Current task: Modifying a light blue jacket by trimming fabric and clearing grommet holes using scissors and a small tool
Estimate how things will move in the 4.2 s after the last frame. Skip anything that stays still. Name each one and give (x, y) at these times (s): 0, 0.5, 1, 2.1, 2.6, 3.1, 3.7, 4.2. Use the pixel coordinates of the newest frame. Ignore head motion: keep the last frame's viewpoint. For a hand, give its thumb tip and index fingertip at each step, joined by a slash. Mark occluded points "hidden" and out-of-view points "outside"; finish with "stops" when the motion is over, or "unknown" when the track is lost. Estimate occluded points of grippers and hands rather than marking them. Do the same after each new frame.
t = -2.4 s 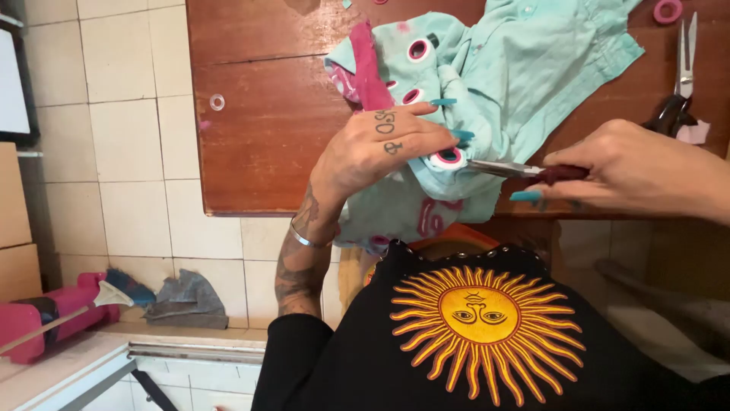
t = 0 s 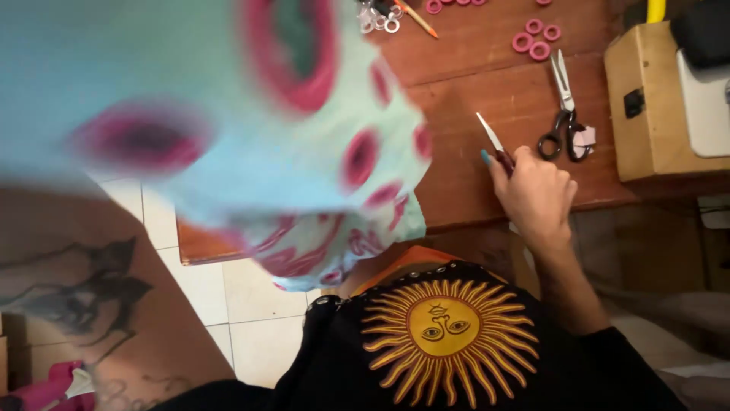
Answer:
light blue jacket with pink grommets: hidden hidden (170, 384) (360, 250) (390, 233) (457, 186) (419, 165) (440, 158)
red-handled needle-nose pliers: (497, 146) (485, 134) (499, 147) hidden hidden hidden hidden hidden
right hand: (489, 162)/(518, 172) (468, 159)/(500, 138) (355, 134)/(360, 92) (451, 133)/(435, 153) (501, 101)/(531, 140) (488, 61)/(499, 82) (427, 71)/(441, 72) (526, 52)/(520, 37)

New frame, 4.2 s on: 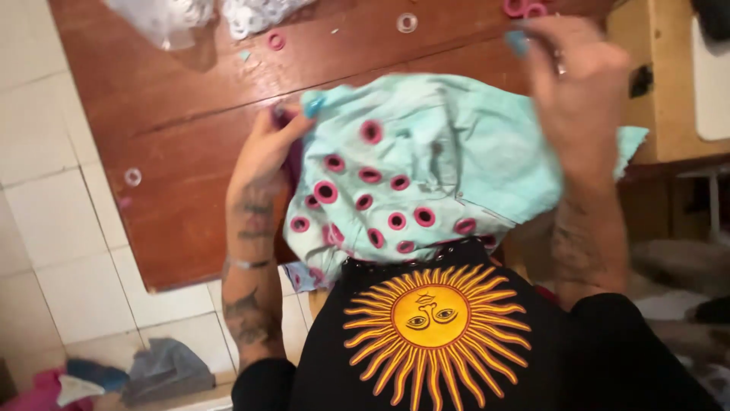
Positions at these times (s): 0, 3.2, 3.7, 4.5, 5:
light blue jacket with pink grommets: (428, 166) (448, 193) (456, 196) (451, 199) (446, 206)
black-handled scissors: hidden hidden hidden (566, 254) (548, 238)
left hand: (313, 117)/(307, 116) (364, 172)/(396, 161) (379, 171)/(403, 155) (387, 168)/(400, 191) (378, 171)/(406, 182)

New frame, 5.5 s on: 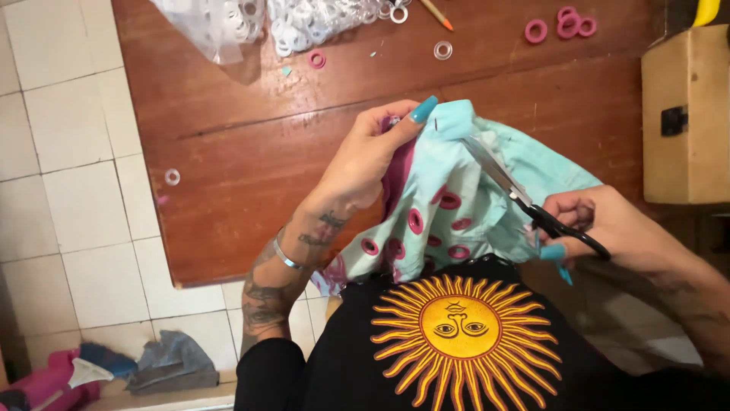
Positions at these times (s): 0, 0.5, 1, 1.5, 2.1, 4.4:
light blue jacket with pink grommets: (462, 194) (435, 146) (436, 138) (452, 140) (458, 144) (431, 160)
black-handled scissors: (530, 208) (547, 181) (532, 216) (524, 216) (512, 204) (577, 143)
left hand: (428, 108)/(440, 123) (412, 67)/(406, 94) (405, 65)/(406, 98) (409, 65)/(412, 98) (413, 64)/(414, 93) (415, 87)/(421, 110)
right hand: (535, 251)/(544, 243) (544, 228)/(557, 200) (551, 267)/(557, 256) (539, 260)/(551, 259) (515, 253)/(525, 248) (598, 186)/(630, 131)

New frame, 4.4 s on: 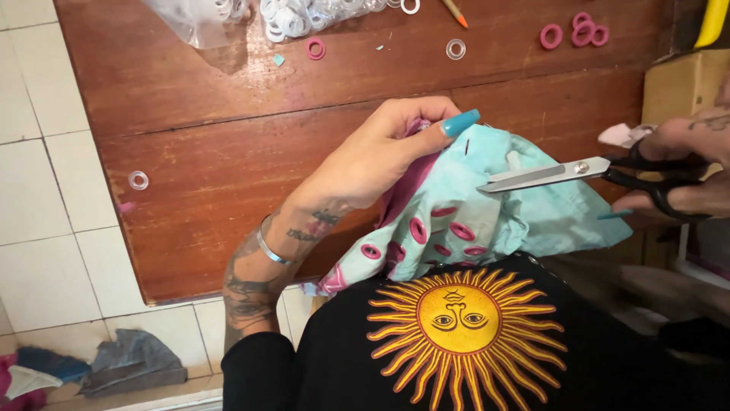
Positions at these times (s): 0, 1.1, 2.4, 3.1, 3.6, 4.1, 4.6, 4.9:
light blue jacket with pink grommets: (479, 205) (477, 218) (436, 241) (419, 262) (453, 213) (481, 196) (482, 197) (478, 187)
black-handled scissors: (599, 169) (624, 146) (613, 127) (571, 157) (660, 69) (559, 130) (545, 120) (544, 116)
left hand: (466, 122)/(468, 147) (469, 141)/(472, 163) (453, 179)/(434, 203) (458, 216)/(441, 235) (418, 134)/(420, 149) (404, 152)/(404, 153) (384, 144)/(388, 143) (384, 142)/(388, 143)
right hand: (619, 216)/(655, 162) (655, 143)/(685, 127) (658, 98)/(635, 80) (572, 165)/(555, 121) (633, 119)/(682, 95) (593, 163)/(604, 133) (592, 139)/(590, 112) (660, 15)/(681, 17)

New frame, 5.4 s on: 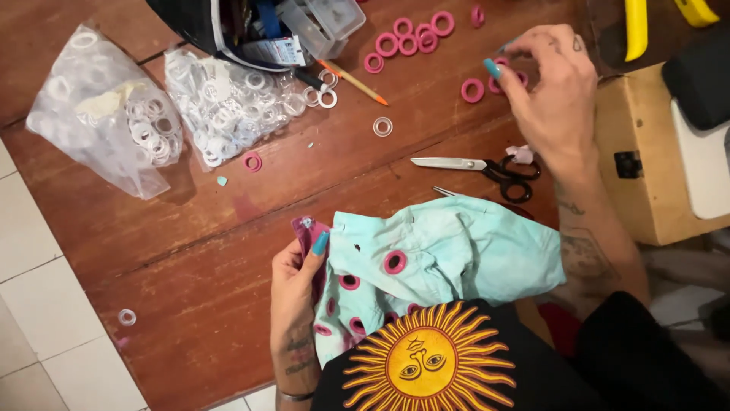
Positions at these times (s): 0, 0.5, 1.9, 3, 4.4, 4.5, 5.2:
light blue jacket with pink grommets: (422, 263) (424, 261) (423, 262) (424, 271) (417, 266) (415, 267) (399, 276)
right hand: (496, 61)/(509, 51) (428, 75)/(418, 55) (425, 78)/(426, 37) outside (379, 63)/(383, 22) (373, 78)/(373, 41) (409, 98)/(410, 87)

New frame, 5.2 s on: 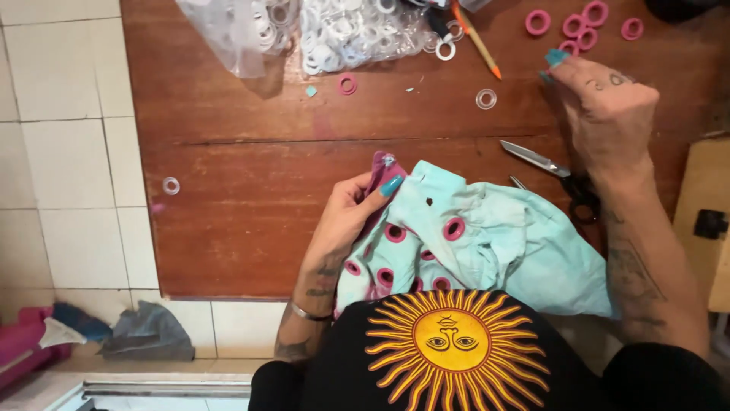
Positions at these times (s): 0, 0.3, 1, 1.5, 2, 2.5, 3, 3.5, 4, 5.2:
light blue jacket with pink grommets: (468, 240) (485, 237) (485, 236) (486, 238) (496, 237) (500, 235) (498, 235) (499, 237) (499, 237) (476, 249)
pink grommet ring: (642, 104) (642, 104) (642, 104) (642, 104) (642, 104) (642, 104) (658, 100) (681, 95) (681, 95) hidden
pink grommet ring: (633, 84) (633, 84) (633, 84) (633, 84) (633, 84) (633, 84) (651, 78) (650, 86) stops
left hand: (394, 185)/(404, 184) (399, 186)/(408, 181) (398, 183)/(408, 183) (402, 184)/(409, 185) (403, 182)/(408, 186) (403, 182)/(406, 187) (403, 182)/(409, 185) (402, 184)/(408, 183) (403, 182)/(410, 185) (405, 201)/(411, 191)
right hand: (544, 76)/(551, 65) (544, 97)/(544, 73) (527, 93)/(582, 67) (667, 73)/(699, 62) (654, 120)/(703, 94) (683, 105)/(714, 92) (641, 73)/(674, 69) outside (729, 65)/outside unknown

